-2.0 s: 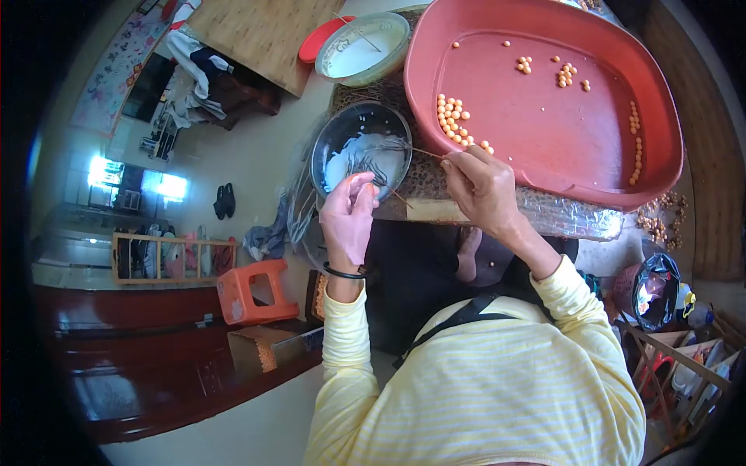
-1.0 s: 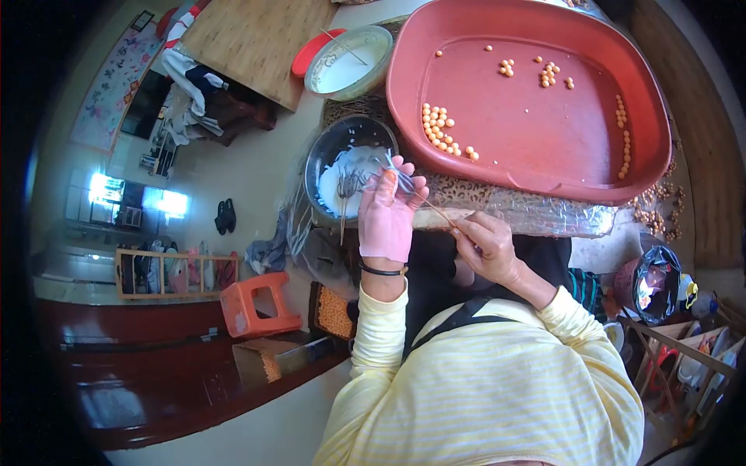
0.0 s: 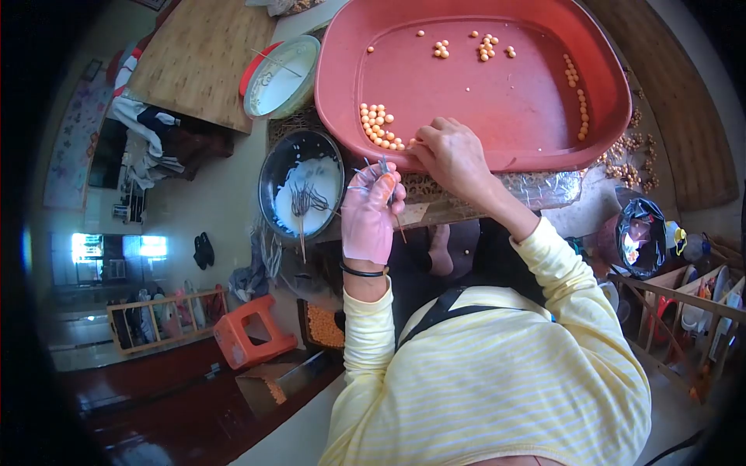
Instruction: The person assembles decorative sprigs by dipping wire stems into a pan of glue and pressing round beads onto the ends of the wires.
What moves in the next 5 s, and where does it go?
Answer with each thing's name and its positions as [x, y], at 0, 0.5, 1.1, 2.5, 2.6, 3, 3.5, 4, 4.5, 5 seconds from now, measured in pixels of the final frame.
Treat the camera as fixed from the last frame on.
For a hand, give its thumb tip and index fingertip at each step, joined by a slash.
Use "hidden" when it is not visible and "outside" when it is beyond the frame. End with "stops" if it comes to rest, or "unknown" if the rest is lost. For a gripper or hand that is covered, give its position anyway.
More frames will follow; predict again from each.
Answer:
branched wire stem: [382, 186] [381, 181] [375, 176] [394, 193] stops
round orange bead: hidden hidden [446, 133] [426, 181] [427, 182] [424, 180] [419, 184] [422, 182] [430, 188] [427, 187]
round orange bead: [413, 141] [413, 141] [413, 141] [413, 141] [413, 141] [413, 141] [413, 141] [413, 141] [413, 141] [427, 147]
left hand: [388, 178]/[388, 167] [389, 174]/[388, 165] [383, 177]/[377, 166] [410, 197]/[406, 191] [409, 196]/[406, 190] [406, 190]/[403, 186] [406, 191]/[405, 186] [403, 181]/[405, 177] [410, 186]/[412, 183] [406, 188]/[408, 184]
right hand: [423, 145]/[425, 138] [437, 136]/[443, 133] [453, 137]/[444, 144] [429, 187]/[429, 179] [429, 189]/[429, 180] [426, 189]/[426, 182] [422, 192]/[422, 186] [428, 187]/[427, 182] [437, 153]/[441, 148] [435, 147]/[435, 143]

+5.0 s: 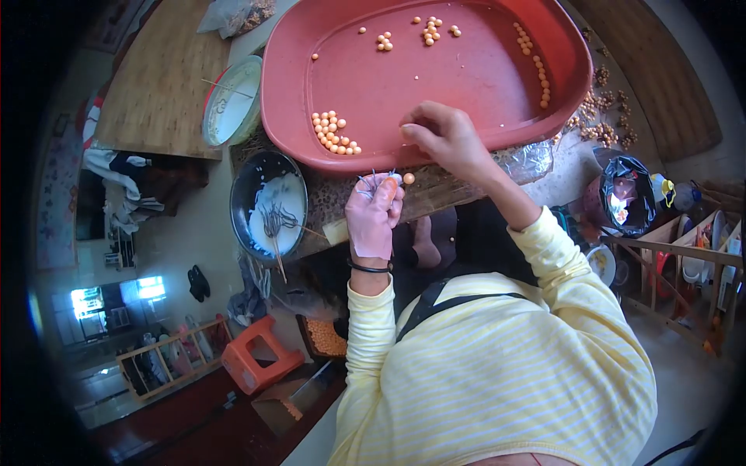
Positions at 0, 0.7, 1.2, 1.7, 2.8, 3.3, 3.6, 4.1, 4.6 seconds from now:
round orange bead: [406, 143] [421, 144] [423, 152] [413, 163] [409, 172] [406, 172] stops
right hand: [408, 136]/[408, 133] [429, 145]/[416, 142] [430, 156]/[416, 150] [417, 172]/[411, 157] [417, 177]/[405, 169] [413, 178]/[405, 172] stops

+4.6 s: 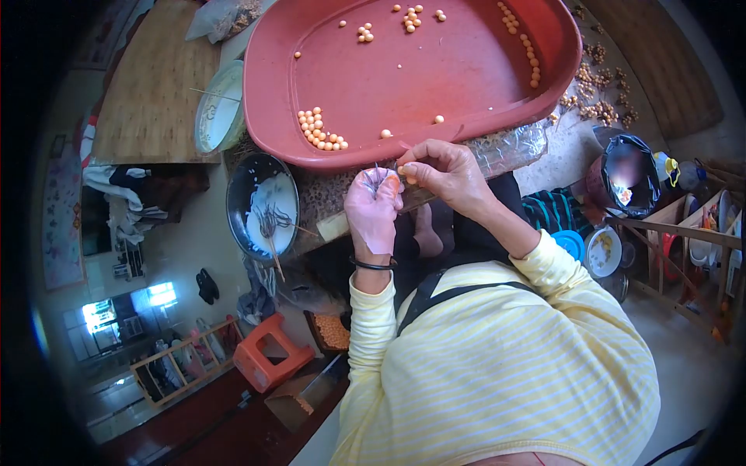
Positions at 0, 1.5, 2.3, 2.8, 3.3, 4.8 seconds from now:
round orange bead: [411, 179] [414, 187] [415, 176] [415, 182] [423, 185] [424, 195]
round orange bead: [401, 170] [411, 177] [411, 171] [412, 175] [419, 179] [420, 188]
round orange bead: [438, 119] [438, 119] [431, 133] [427, 143] [420, 159] [414, 176]
right hand: [409, 171]/[404, 169] [420, 177]/[414, 173] [445, 120]/[450, 115] [435, 135]/[425, 141] [429, 154]/[416, 153] [419, 175]/[413, 173]

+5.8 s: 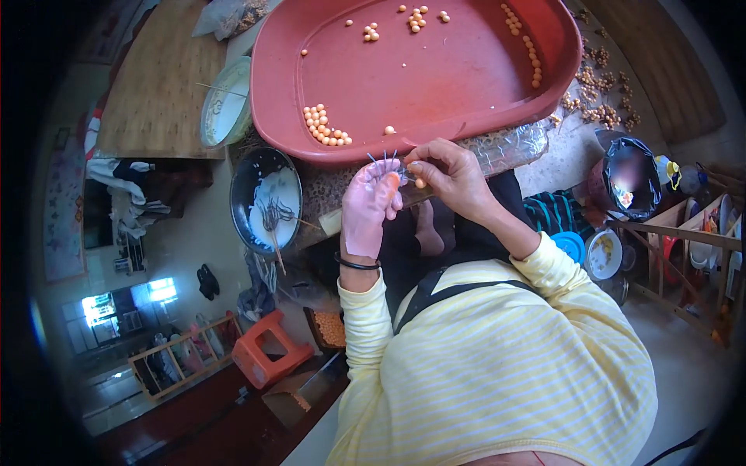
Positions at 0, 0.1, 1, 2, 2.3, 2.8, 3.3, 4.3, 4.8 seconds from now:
round orange bead: hidden hidden [412, 183] [423, 174] [420, 173] [423, 182] [420, 181] [429, 185] [428, 186]
round orange bead: [408, 168] [409, 167] [412, 175] [416, 173] [412, 172] hidden hidden [420, 181] [418, 182]
round orange bead: [389, 129] [389, 129] [389, 129] [414, 135] [422, 136] [428, 160] [427, 155] [432, 150] [434, 147]
left hand: [395, 181]/[394, 167] [397, 185]/[395, 170] [391, 180]/[389, 174] [395, 178]/[392, 176] [390, 178]/[387, 176] [399, 185]/[394, 180] stops
right hand: [416, 166]/[411, 165] [417, 166]/[413, 164] [430, 177]/[425, 173] [408, 120]/[406, 117] [427, 128]/[422, 136] [437, 153]/[424, 155] [435, 152]/[421, 151] [441, 144]/[422, 149] [443, 143]/[423, 149]

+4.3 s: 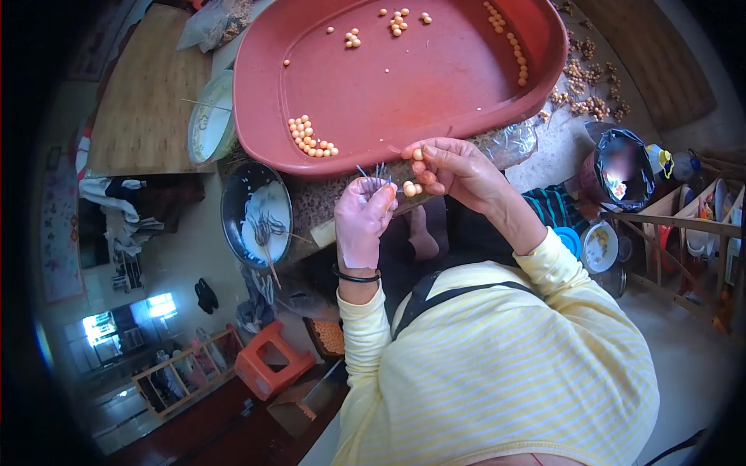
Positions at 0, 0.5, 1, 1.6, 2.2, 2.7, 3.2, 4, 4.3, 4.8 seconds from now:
round orange bead: [417, 154] [420, 152] [414, 170] [413, 164] [405, 170] [403, 174] [402, 176] stops
right hand: [427, 148]/[408, 153] [428, 146]/[409, 153] [420, 170]/[409, 155] [420, 168]/[411, 161] [415, 169]/[404, 163] [412, 172]/[402, 168] [409, 173]/[401, 170] [407, 178]/[401, 173] stops

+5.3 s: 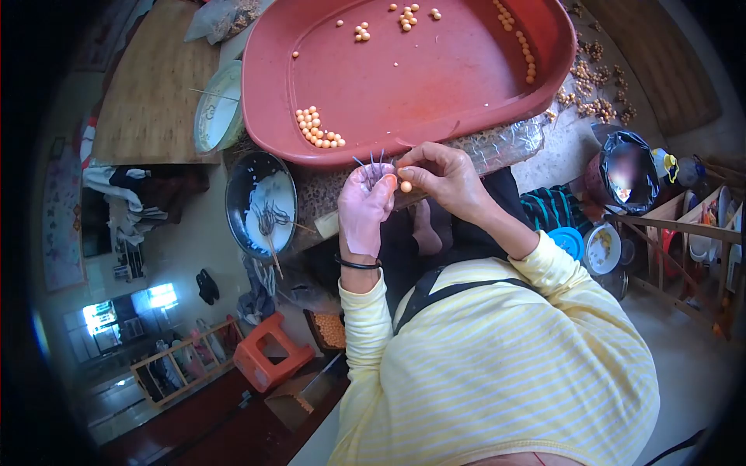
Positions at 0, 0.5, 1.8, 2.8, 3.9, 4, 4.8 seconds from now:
branched wire stem: [375, 175] [378, 174] [381, 178] [383, 178] [389, 172] stops
round orange bead: [406, 186] [408, 187] [412, 175] [411, 175] [421, 170] [421, 171] [426, 175]
round orange bead: [400, 171] [404, 172] [402, 171] [402, 171] [411, 166] [411, 166] [417, 171]
round orange bead: [437, 15] [437, 15] hidden [435, 98] [420, 149] [416, 158] [415, 163]
right hand: [408, 173]/[404, 170] [411, 176]/[405, 169] [449, 26]/[455, 24] [441, 98]/[432, 98] [430, 145]/[423, 141] [423, 155]/[418, 152] [422, 161]/[419, 158]

